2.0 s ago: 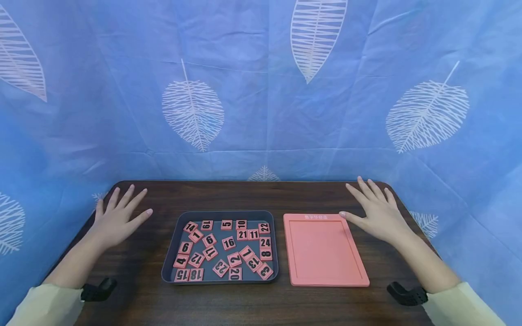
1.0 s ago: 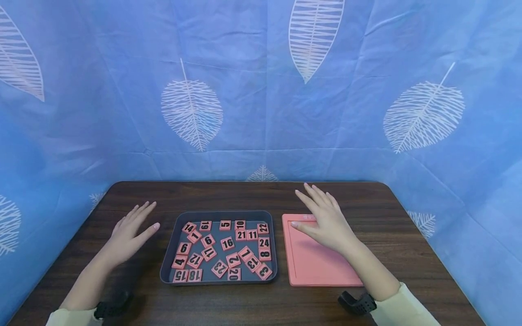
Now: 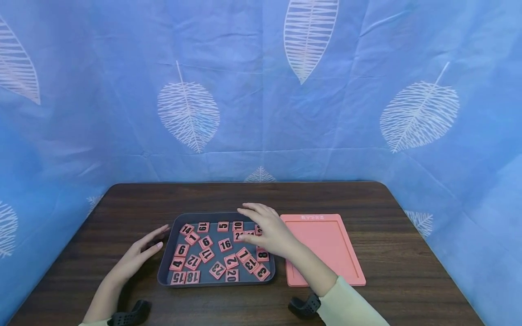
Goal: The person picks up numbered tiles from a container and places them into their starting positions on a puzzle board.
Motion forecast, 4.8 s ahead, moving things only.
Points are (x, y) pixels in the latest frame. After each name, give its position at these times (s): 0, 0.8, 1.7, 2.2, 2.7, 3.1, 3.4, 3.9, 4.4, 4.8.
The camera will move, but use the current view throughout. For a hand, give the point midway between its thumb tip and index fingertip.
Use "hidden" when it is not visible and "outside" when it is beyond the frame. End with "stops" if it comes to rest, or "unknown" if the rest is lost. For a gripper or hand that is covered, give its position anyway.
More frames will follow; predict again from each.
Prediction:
pink number 1 tile: (193, 238) (193, 238) (193, 238) (193, 238) (192, 237) (191, 238) (192, 237) (199, 233) (210, 230) (221, 228)
right hand: (244, 222) (211, 228) (198, 235) (196, 237) (196, 239) (197, 240) (198, 240) (205, 235) (216, 232) (227, 231)

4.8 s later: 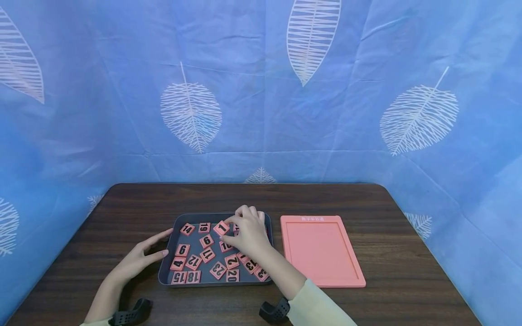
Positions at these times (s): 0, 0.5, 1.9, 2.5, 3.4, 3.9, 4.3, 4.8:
pink number 1 tile: (222, 228) (248, 226) (294, 226) stops
right hand: (228, 230) (255, 228) (300, 229) (298, 229) (296, 224) (279, 229) (262, 241) (245, 258)

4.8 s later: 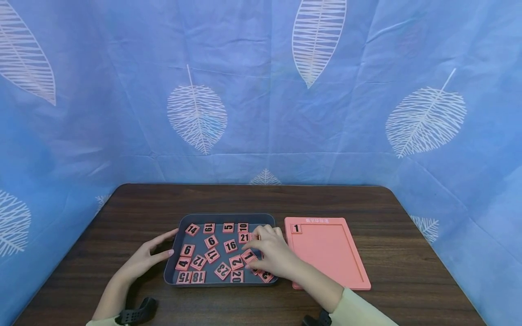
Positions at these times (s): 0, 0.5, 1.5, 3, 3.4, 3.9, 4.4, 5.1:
pink number 2 tile: (237, 263) (237, 263) (236, 260) (287, 234) (301, 230) (309, 227) stops
right hand: (249, 259) (245, 262) (245, 260) (296, 238) (309, 234) (316, 231) stops

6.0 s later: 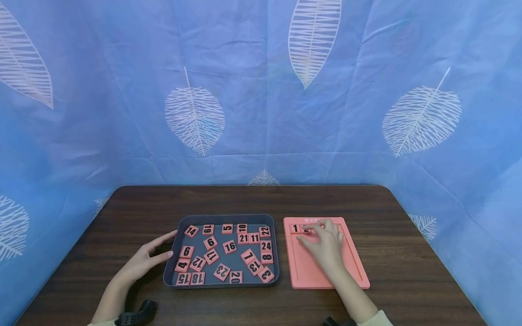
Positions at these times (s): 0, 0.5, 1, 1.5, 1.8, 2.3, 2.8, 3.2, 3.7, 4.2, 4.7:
pink number 3 tile: (266, 274) (266, 274) (266, 274) (266, 274) (266, 274) (265, 275) (264, 273) (263, 268) (268, 255) (275, 247) (291, 236)
right hand: (306, 233) (285, 249) (272, 261) (272, 271) (272, 274) (273, 275) (272, 274) (271, 269) (274, 259) (283, 252) (300, 241)

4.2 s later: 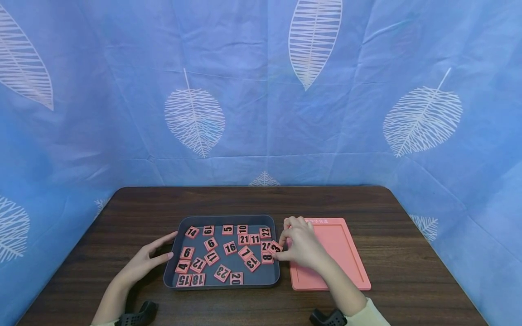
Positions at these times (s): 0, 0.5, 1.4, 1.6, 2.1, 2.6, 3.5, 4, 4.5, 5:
pink number 3 tile: (276, 248) (292, 237) (316, 228) (318, 228) (318, 228) (316, 229) hidden hidden (316, 229) (316, 229)
right hand: (284, 253) (301, 242) (323, 233) (325, 234) (326, 235) (328, 234) (314, 223) (292, 227) (263, 238) (224, 254)

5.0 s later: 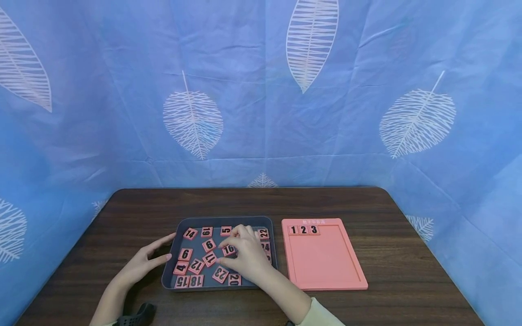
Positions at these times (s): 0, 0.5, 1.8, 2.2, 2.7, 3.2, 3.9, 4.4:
pink number 4 tile: (181, 268) (181, 268) (182, 266) (183, 265) (186, 263) (198, 255) (228, 249) (256, 241)
right hand: (222, 255) (199, 263) (188, 268) (190, 268) (193, 268) (205, 260) (235, 254) (265, 247)

